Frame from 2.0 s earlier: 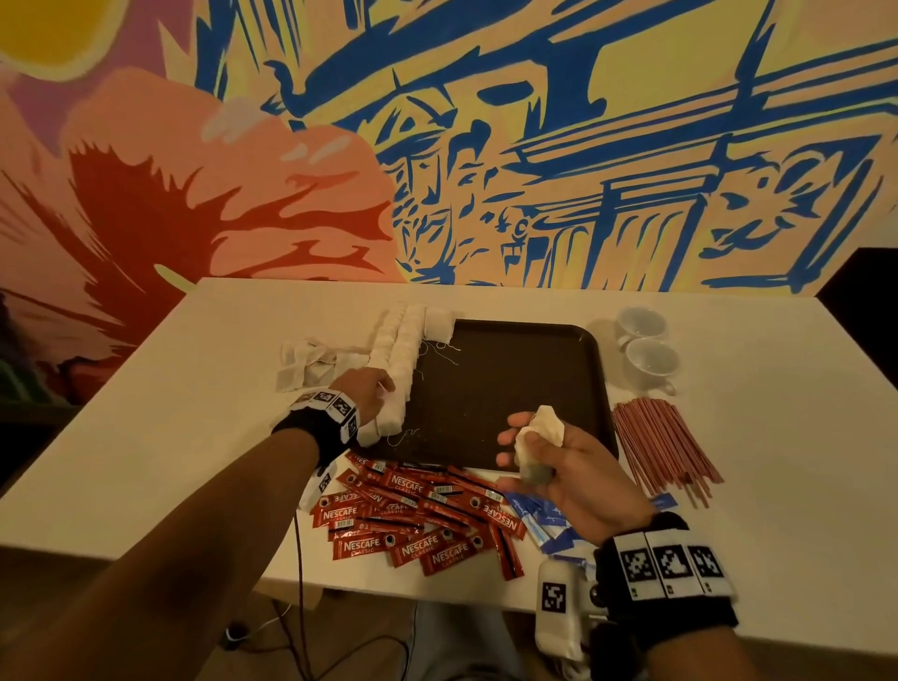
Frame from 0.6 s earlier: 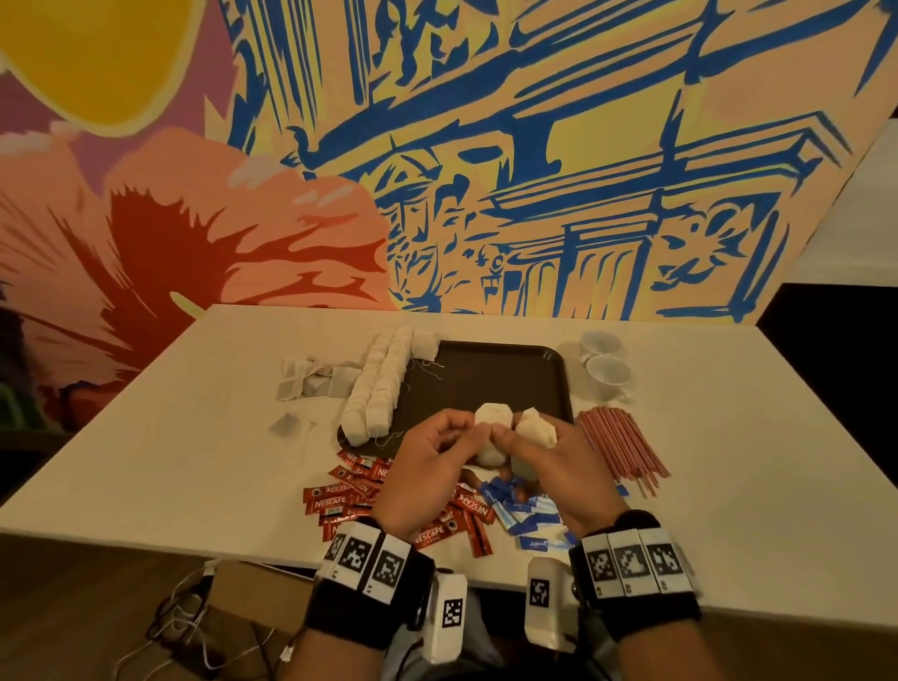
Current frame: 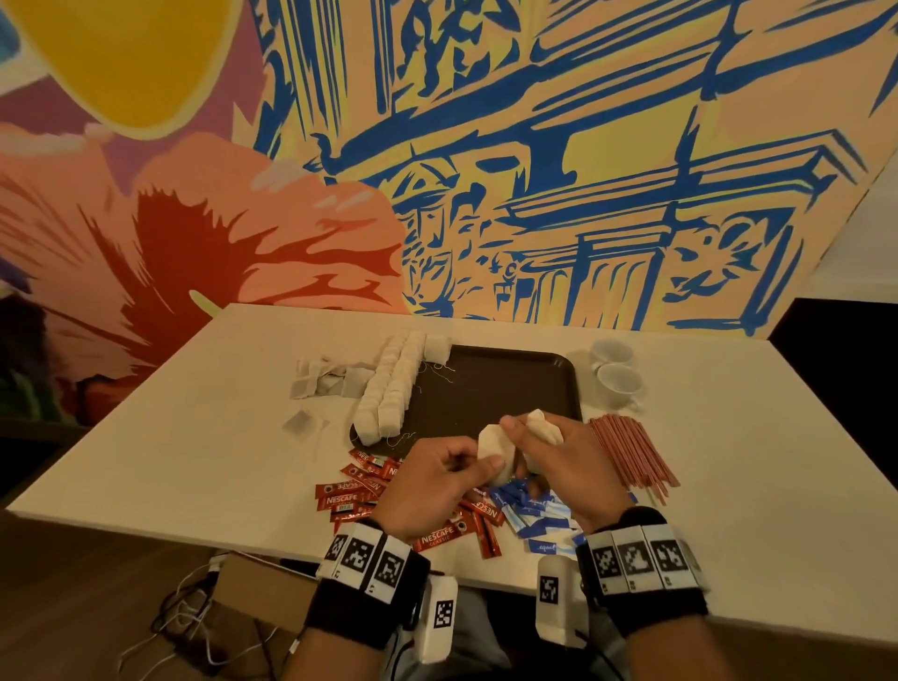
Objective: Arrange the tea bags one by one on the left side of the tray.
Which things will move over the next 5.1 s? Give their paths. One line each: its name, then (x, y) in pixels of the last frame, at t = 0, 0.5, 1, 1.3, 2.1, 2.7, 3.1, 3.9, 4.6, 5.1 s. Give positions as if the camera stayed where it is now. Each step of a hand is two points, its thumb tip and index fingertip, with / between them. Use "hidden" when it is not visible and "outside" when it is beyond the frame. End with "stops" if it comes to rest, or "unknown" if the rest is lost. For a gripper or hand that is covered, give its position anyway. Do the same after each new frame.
small bunch of white tea bags: (543, 430) (552, 441) (522, 438) (512, 439) (497, 430) (491, 434) (477, 440) (482, 402) (470, 397) (462, 398)
white tea bag: (495, 451) (396, 398) (389, 423) (388, 427) (386, 422) hidden hidden hidden hidden hidden
white tea bag: hidden hidden hidden hidden hidden (456, 426) (437, 432) (386, 415) (386, 427) (386, 428)
left hand: (498, 457)/(499, 467) (405, 401)/(391, 413) (384, 417)/(376, 431) (382, 423)/(379, 423) (426, 394)/(419, 385) (461, 410)/(460, 411) (441, 413)/(444, 406) (390, 397)/(389, 400) (384, 409)/(384, 408) (393, 412)/(389, 412)
right hand: (509, 416)/(500, 430) (527, 416)/(517, 432) (518, 437)/(503, 424) (510, 439)/(496, 427) (487, 427)/(480, 429) (460, 431)/(459, 438) (440, 445)/(453, 456) (472, 393)/(463, 398) (466, 392)/(446, 389) (457, 393)/(438, 391)

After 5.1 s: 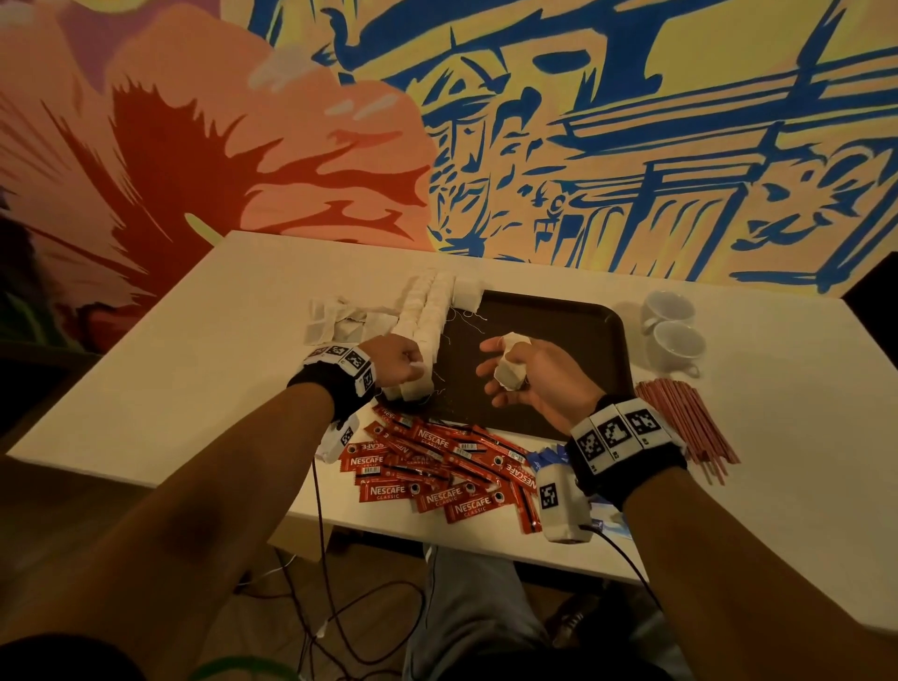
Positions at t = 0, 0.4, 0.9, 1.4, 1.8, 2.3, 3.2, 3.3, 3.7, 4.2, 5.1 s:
small bunch of white tea bags: (512, 362) (512, 362) (526, 359) (555, 348) (607, 291) (621, 322) (542, 315) (532, 317) (509, 331) (512, 351) (508, 357)
white tea bag: hidden hidden hidden hidden (577, 273) (570, 284) (419, 273) (413, 291) (425, 372) (433, 387) (435, 389)
left hand: (422, 368)/(418, 366) (418, 376)/(415, 372) (471, 317)/(471, 312) (546, 317)/(545, 316) (561, 246)/(558, 254) (556, 254)/(556, 265) (413, 258)/(416, 265) (410, 279)/(411, 283) (426, 364)/(426, 363) (437, 378)/(441, 379) (441, 374)/(435, 372)
right hand: (507, 356)/(483, 352) (506, 356)/(484, 349) (518, 342)/(508, 345) (535, 339)/(526, 343) (610, 260)/(582, 277) (587, 270)/(564, 289) (528, 305)/(514, 303) (520, 305)/(503, 309) (502, 318)/(487, 330) (505, 342)/(492, 345) (501, 355)/(493, 350)

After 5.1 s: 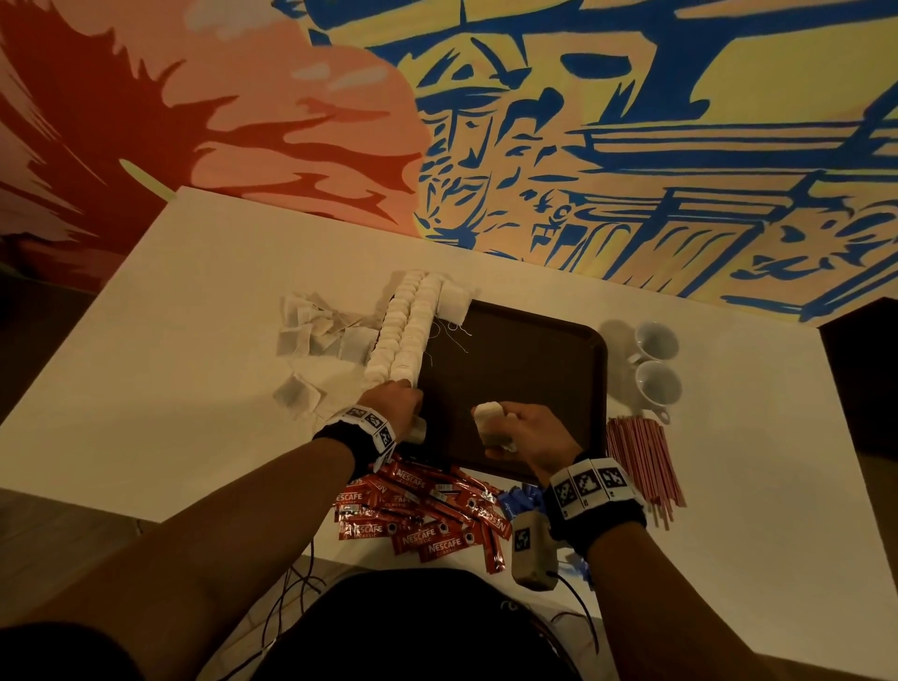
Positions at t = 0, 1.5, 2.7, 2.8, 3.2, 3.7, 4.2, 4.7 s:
small bunch of white tea bags: (491, 424) hidden (434, 403) (431, 406) (428, 398) (430, 402) hidden hidden
left hand: (422, 414)/(416, 407) (405, 415)/(393, 415) (440, 437)/(437, 388) (437, 420)/(434, 399) (426, 383)/(426, 383) (418, 388)/(419, 388) (406, 380)/(402, 380) (309, 342)/(286, 332)
right hand: (485, 422)/(477, 413) (443, 421)/(428, 420) (438, 408)/(435, 399) (438, 404)/(432, 402) (434, 409)/(428, 394) (443, 412)/(438, 400) (429, 384)/(428, 376) (363, 335)/(362, 314)

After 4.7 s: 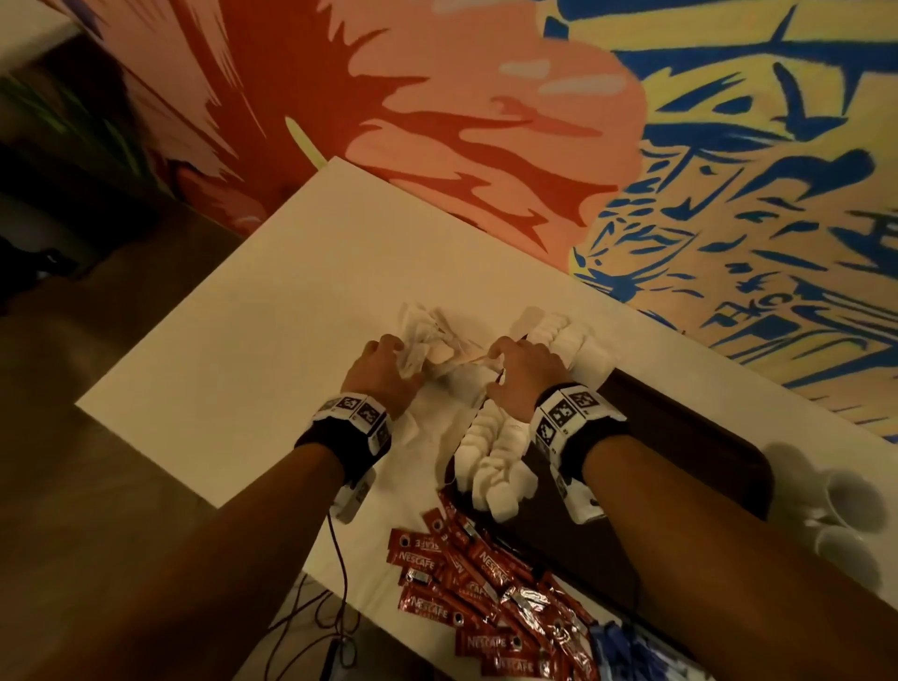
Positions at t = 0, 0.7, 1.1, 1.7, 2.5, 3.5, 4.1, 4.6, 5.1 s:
large bunch of white tea bags: (442, 348) (447, 348) (425, 348) (442, 362) (435, 338) (575, 373) (610, 451) (674, 486) (696, 494)
white tea bag: hidden hidden hidden hidden hidden hidden (446, 370) (562, 340) (610, 380)
left hand: (424, 370)/(402, 348) (436, 350)/(438, 343) (391, 324)/(399, 325) (443, 345)/(455, 343) (440, 310)/(441, 291) (446, 391)/(466, 345) (450, 375)/(445, 373) (544, 321)/(548, 320) (603, 379)/(603, 379)
right hand: (488, 383)/(491, 355) (470, 351)/(473, 352) (461, 332)/(492, 330) (459, 336)/(430, 345) (414, 348)/(408, 331) (559, 364)/(551, 348) (599, 440)/(595, 430) (685, 489)/(675, 467) (725, 490)/(709, 474)

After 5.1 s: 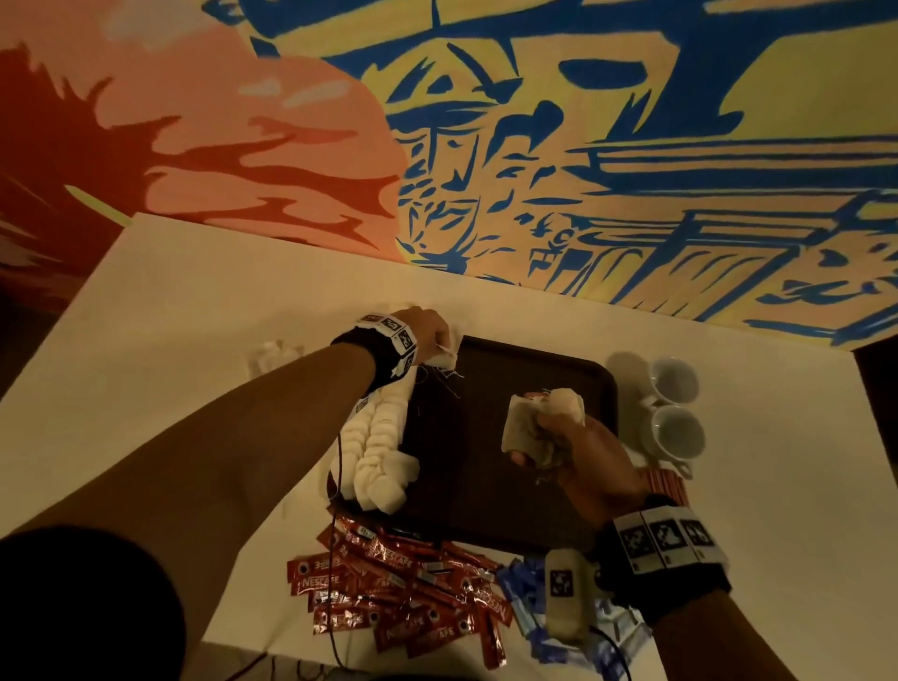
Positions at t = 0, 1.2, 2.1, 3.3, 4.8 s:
large bunch of white tea bags: (542, 424) (523, 395) (584, 477) (427, 455) (417, 469)
white tea bag: hidden hidden (463, 483) (367, 494) (383, 490)
left hand: (447, 352)/(447, 351) (460, 340)/(467, 342) (474, 495)/(464, 496) (376, 513)/(370, 481) (385, 502)/(373, 504)
right hand: (543, 414)/(533, 405) (502, 385)/(500, 369) (557, 479)/(546, 438) (398, 477)/(416, 464) (403, 493)/(406, 464)

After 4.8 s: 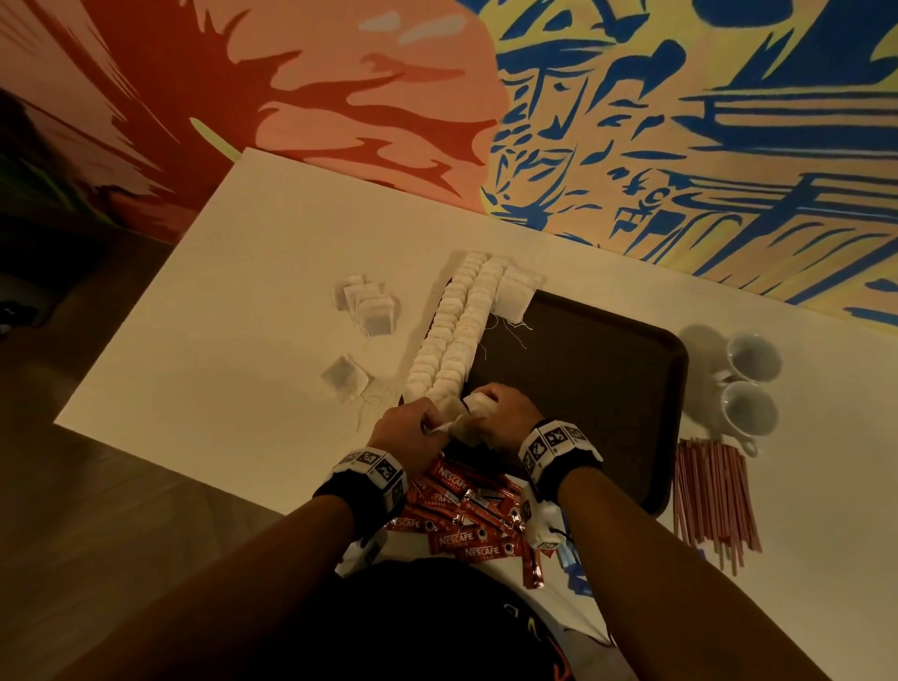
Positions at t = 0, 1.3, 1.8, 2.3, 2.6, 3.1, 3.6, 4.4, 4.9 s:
large bunch of white tea bags: (480, 406) (524, 320) (528, 300) (524, 320) (528, 317) (549, 301) (554, 317) (552, 324) (574, 350)
white tea bag: (449, 417) (483, 312) (498, 320) (496, 319) (499, 316) hidden hidden hidden hidden
white tea bag: hidden hidden hidden hidden hidden hidden (521, 322) (514, 321) (502, 339)
left hand: (450, 427)/(440, 427) (488, 313)/(481, 308) (492, 317)/(485, 318) (490, 309)/(487, 303) (498, 301)/(493, 292) (522, 319)/(518, 318) (529, 335)/(517, 304) (512, 311)/(508, 310) (505, 330)/(501, 326)
right hand: (465, 424)/(469, 400) (514, 316)/(522, 325) (518, 299)/(520, 296) (513, 321)/(516, 327) (513, 320)/(521, 329) (529, 276)/(527, 310) (535, 330)/(524, 322) (519, 337)/(523, 339) (552, 340)/(555, 351)

